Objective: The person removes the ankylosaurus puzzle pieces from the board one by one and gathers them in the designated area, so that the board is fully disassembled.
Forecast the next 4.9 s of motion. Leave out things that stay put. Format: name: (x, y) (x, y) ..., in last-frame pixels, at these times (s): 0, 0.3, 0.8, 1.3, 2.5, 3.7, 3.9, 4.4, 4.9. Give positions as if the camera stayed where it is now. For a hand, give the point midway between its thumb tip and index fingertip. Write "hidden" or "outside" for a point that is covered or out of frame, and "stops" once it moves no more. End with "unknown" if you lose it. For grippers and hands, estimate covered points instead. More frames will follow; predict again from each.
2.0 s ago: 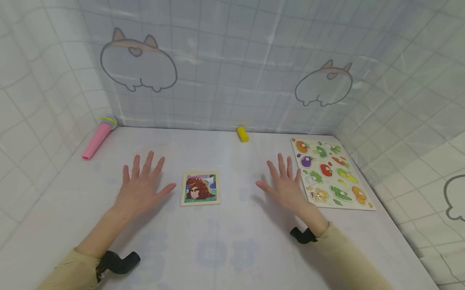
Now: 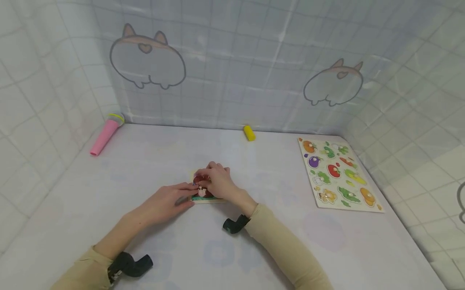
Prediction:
purple and reddish-brown jigsaw piece: (199, 178) (200, 177) (199, 178) (198, 178) (199, 175) (239, 171) stops
right hand: (189, 181) (190, 182) (190, 180) (190, 180) (191, 174) (232, 168) (232, 169) stops

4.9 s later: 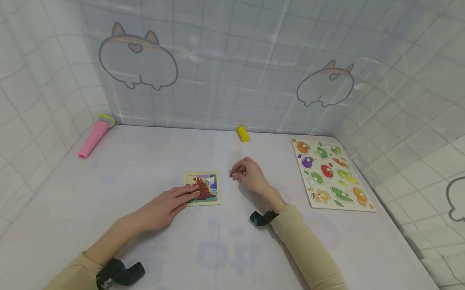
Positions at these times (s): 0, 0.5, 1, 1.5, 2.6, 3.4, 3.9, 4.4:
right hand: (226, 174) (226, 173) (224, 169) (200, 170) (192, 181) stops

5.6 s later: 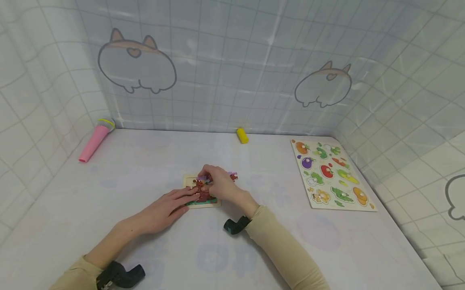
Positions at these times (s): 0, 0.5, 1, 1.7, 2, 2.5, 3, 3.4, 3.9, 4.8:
purple jigsaw piece with brown spikes: (202, 180) (206, 172) (243, 169) (246, 174) stops
right hand: (194, 184) (198, 173) (239, 167) (241, 173) stops

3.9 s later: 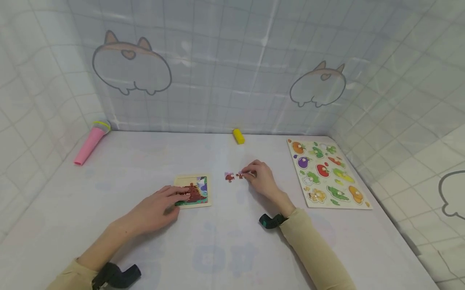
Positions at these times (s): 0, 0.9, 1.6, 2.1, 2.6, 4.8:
left hand: (177, 205) (189, 209) unknown
right hand: (237, 175) (237, 174) (211, 167) (198, 172) (195, 182) (193, 183)

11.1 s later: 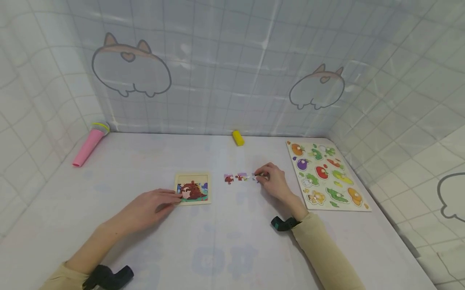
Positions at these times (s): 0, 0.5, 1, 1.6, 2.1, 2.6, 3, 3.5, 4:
right hand: (250, 177) (247, 170) (190, 180) (179, 188) stops

